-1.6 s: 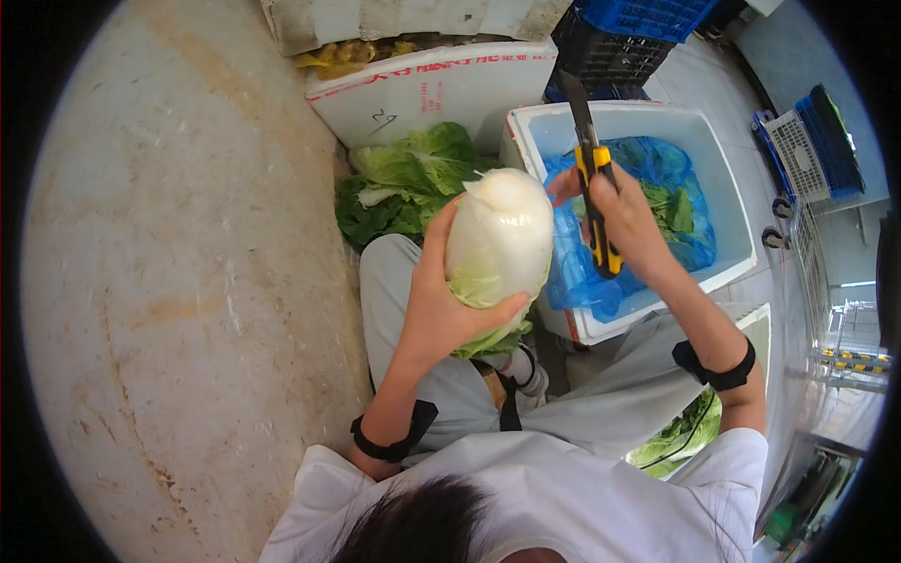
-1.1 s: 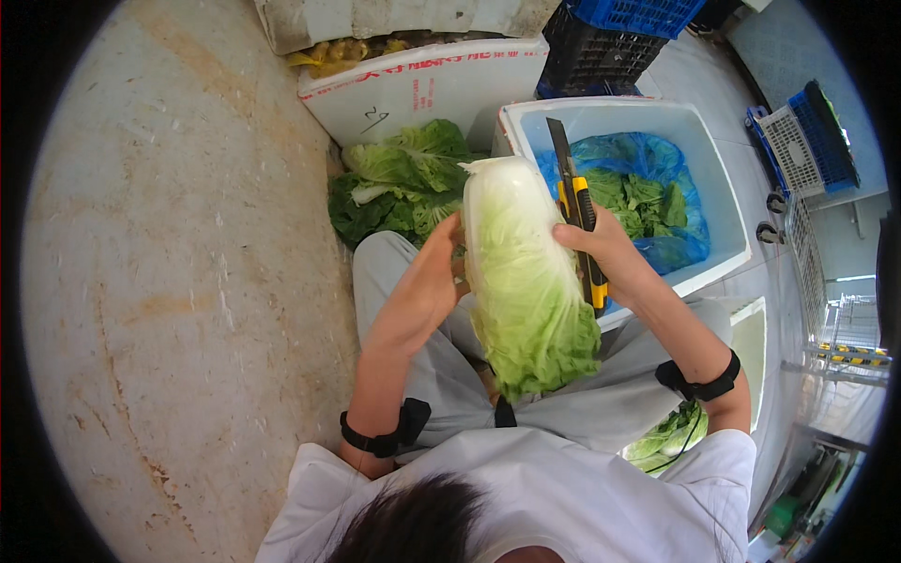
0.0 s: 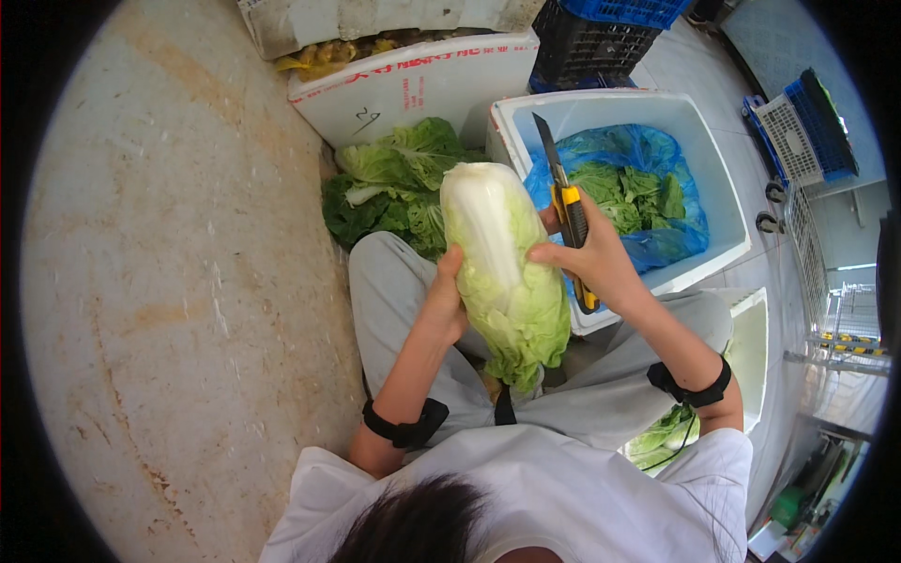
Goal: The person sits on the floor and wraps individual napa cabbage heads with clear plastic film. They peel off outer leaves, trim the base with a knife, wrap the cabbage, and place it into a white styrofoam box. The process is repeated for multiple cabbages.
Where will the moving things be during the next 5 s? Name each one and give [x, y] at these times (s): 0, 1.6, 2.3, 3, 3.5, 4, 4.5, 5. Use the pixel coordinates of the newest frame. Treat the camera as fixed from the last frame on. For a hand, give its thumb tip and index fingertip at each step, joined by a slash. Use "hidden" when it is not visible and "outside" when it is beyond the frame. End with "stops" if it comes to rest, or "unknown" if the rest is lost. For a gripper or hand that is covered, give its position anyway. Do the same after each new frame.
trimmed napa cabbage: [507, 270] [488, 264] [485, 261] [543, 270] [488, 283] [511, 266] [513, 251] [526, 271]
yellow and black utility knife: [569, 214] [558, 238] [554, 228] [538, 177] [585, 166] [704, 202] [640, 203] [640, 203]
left hand: [451, 238]/[489, 231] [506, 292]/[446, 215] [505, 292]/[435, 210] [551, 344]/[490, 212] [464, 344]/[459, 239] [458, 247]/[493, 225] [469, 206]/[487, 199] [498, 206]/[504, 200]
right hand: [523, 257]/[546, 211] [546, 272]/[583, 243] [541, 261]/[585, 235] [558, 213]/[581, 198] [588, 177]/[590, 197] [693, 209]/[701, 190] [675, 182]/[682, 168] [711, 339]/[719, 324]

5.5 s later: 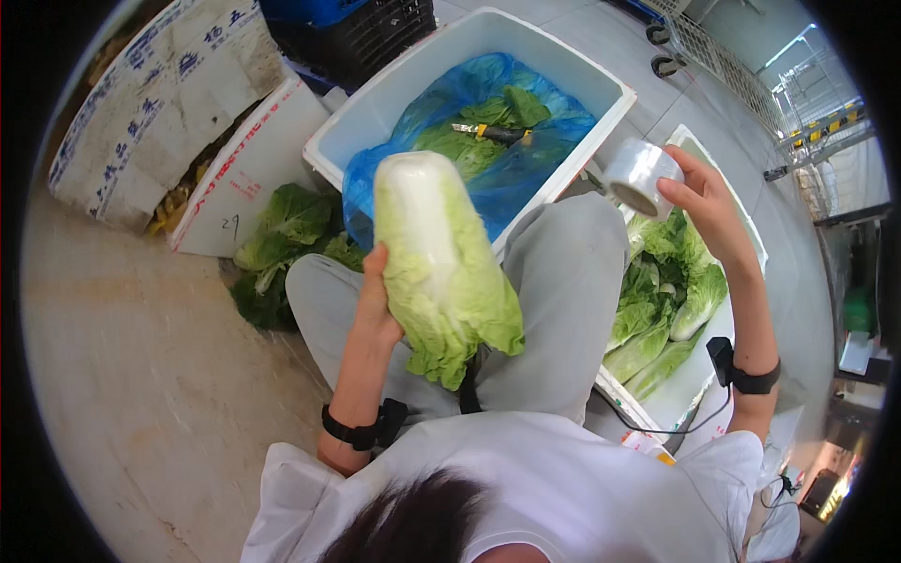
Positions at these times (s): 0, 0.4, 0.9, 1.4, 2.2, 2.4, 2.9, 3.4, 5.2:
trimmed napa cabbage: [439, 267] [430, 277] [419, 273] [404, 272] [380, 271] [396, 242] [394, 247] [396, 252] [389, 273]
roll of clear plastic film: [643, 177] [434, 271] [390, 268] [414, 249] [369, 182] [390, 167] [403, 183] [368, 248] [414, 245]
left hand: [378, 239]/[416, 230] [391, 254]/[394, 220] [406, 257]/[381, 222] [383, 257]/[364, 221] [299, 273]/[373, 221] [313, 234]/[366, 201] [373, 244]/[382, 219] [377, 256]/[380, 219] [342, 263]/[395, 232]
right hand: [651, 187]/[643, 161] [425, 272]/[460, 237] [390, 284]/[420, 230] [418, 250]/[460, 209] [376, 240]/[423, 157] [385, 218]/[442, 148] [389, 229]/[438, 172] [382, 216]/[418, 210] [425, 260]/[449, 212]

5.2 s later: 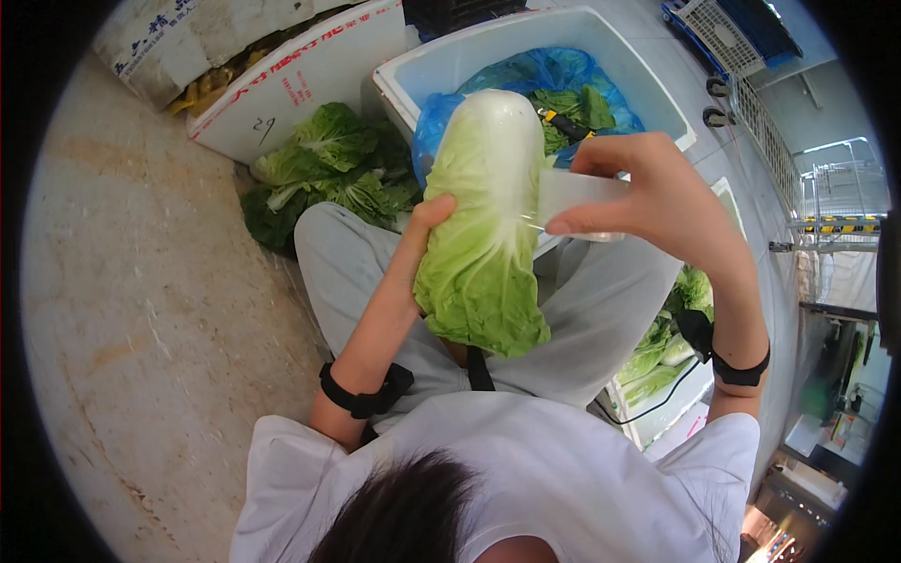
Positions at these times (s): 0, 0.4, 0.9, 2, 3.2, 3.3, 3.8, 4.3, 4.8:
trimmed napa cabbage: [483, 222] [467, 235] [538, 284] [463, 253] [521, 255] [530, 266] [573, 312] [565, 306] [546, 282]
roll of clear plastic film: [588, 205] [598, 215] hidden [531, 190] [611, 287] [600, 300] [586, 243] [566, 184] [577, 177]
left hand: [447, 195]/[490, 183] [382, 199]/[478, 182] [515, 282]/[537, 221] [485, 237]/[466, 149] [473, 250]/[510, 203] [493, 270]/[514, 204] [538, 358]/[569, 239] [547, 357]/[559, 252] [543, 317]/[549, 211]
right hand: [562, 223]/[589, 186] [583, 231]/[614, 208] [584, 251]/[560, 208] [538, 224]/[523, 185] [599, 308]/[606, 277] [597, 320]/[601, 286] [600, 274]/[562, 258] [570, 203]/[544, 184] [586, 222]/[549, 182]

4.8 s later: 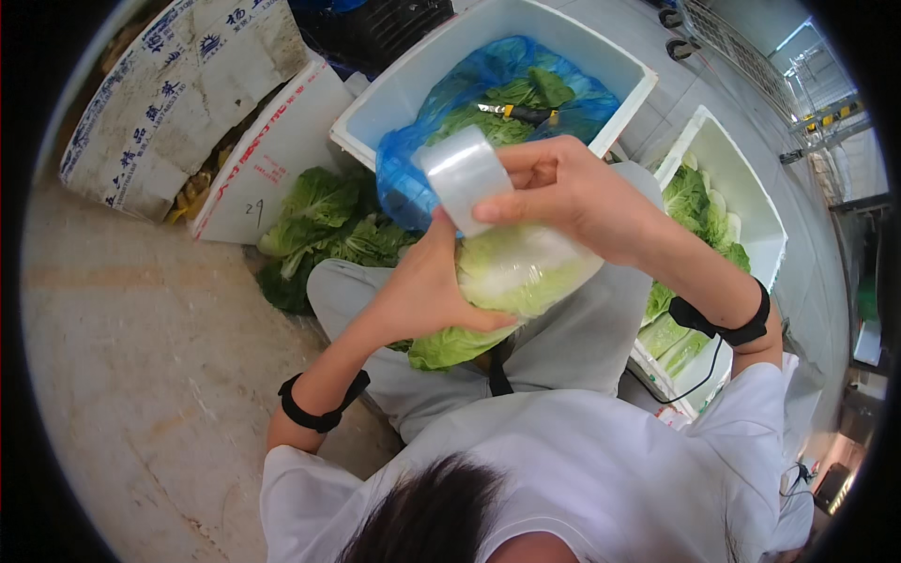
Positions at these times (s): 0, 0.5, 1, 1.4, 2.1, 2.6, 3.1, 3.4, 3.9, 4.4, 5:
trimmed napa cabbage: [504, 281] [445, 211] [438, 237] [473, 276] [515, 310] [473, 286] [444, 230] [455, 243] [470, 282] [453, 314] [424, 316]
roll of clear plastic film: [467, 180] [503, 258] [540, 261] [525, 238] [503, 205] [453, 206] [537, 242] [545, 238] [541, 251] [512, 249] [483, 247]
left hand: [509, 316]/[489, 213] [458, 246]/[411, 154] [402, 244]/[422, 183] [417, 330]/[458, 209] [504, 363]/[501, 261] [488, 283]/[465, 200] [429, 237]/[420, 182] [415, 256]/[442, 194] [428, 260]/[458, 228] [330, 269]/[473, 218] [301, 283]/[417, 196]
right hand: [481, 221]/[452, 194] [522, 305]/[506, 268] [542, 285]/[551, 266] [541, 318]/[520, 264] [509, 203]/[485, 204] [465, 225]/[446, 199] [528, 248]/[529, 233] [514, 243]/[537, 232] [501, 276]/[545, 238] [479, 183]/[516, 209] [434, 187]/[452, 213]

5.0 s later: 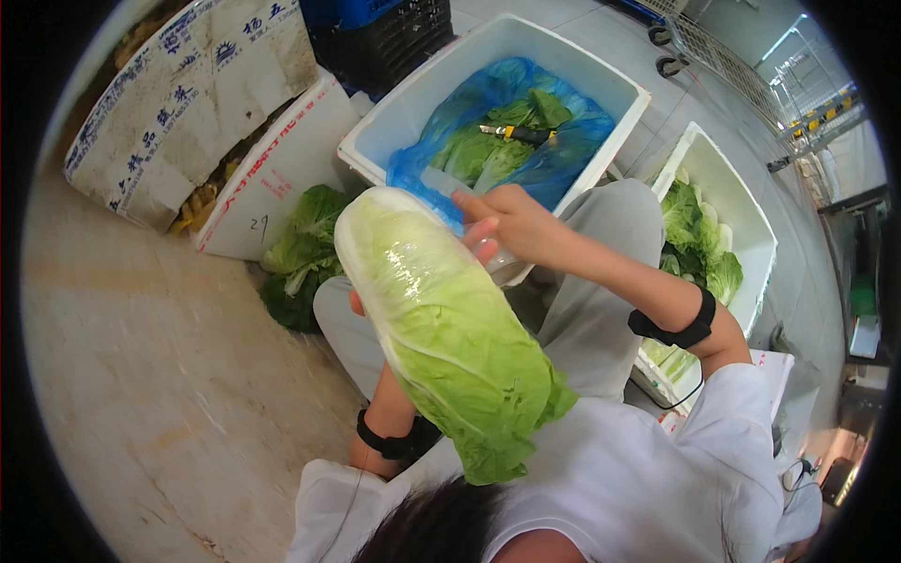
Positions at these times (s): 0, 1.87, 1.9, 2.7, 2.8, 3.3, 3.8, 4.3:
trimmed napa cabbage: [448, 327] [511, 285] [510, 292] [746, 244] [788, 248] [758, 245] [714, 280] [709, 280]
roll of clear plastic film: [501, 260] [615, 134] stops
left hand: [325, 295]/[439, 211] [390, 246]/[474, 201] [397, 243]/[481, 202] [710, 127]/[721, 161] [739, 140]/[755, 175] [685, 126]/[666, 149] [630, 126]/[624, 146] [568, 78]/[569, 96]
right hand: [455, 203]/[469, 229] [551, 191]/[551, 222] [547, 189]/[550, 221] [759, 240]/[781, 175] [754, 240]/[784, 184] [744, 234]/[761, 242] [696, 266]/[723, 281] [687, 262]/[717, 277]

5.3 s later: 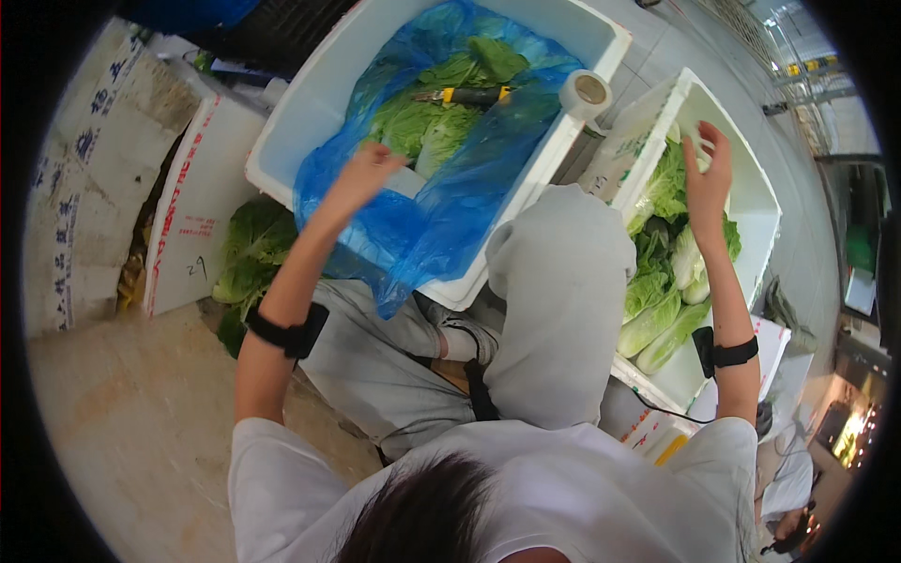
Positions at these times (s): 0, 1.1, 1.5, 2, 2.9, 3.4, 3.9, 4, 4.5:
leafy napa cabbage: [445, 138] [450, 147] [449, 148] [459, 150] [469, 151] [444, 123] [325, 175] [332, 181] [312, 197]
left hand: [404, 160]/[389, 157] [432, 191]/[414, 171] [455, 185]/[414, 162] [461, 184]/[412, 163] [475, 157]/[455, 133] [446, 125]/[447, 114] [292, 224]/[323, 164] [278, 227]/[324, 175] [236, 251]/[275, 223]
right hand: [683, 143]/[700, 130] [498, 191]/[522, 190] [495, 193]/[520, 191] [496, 193]/[520, 192] [497, 190]/[518, 190] [501, 154]/[502, 155] [430, 98]/[408, 134] [383, 129]/[341, 163] [341, 149]/[326, 167]

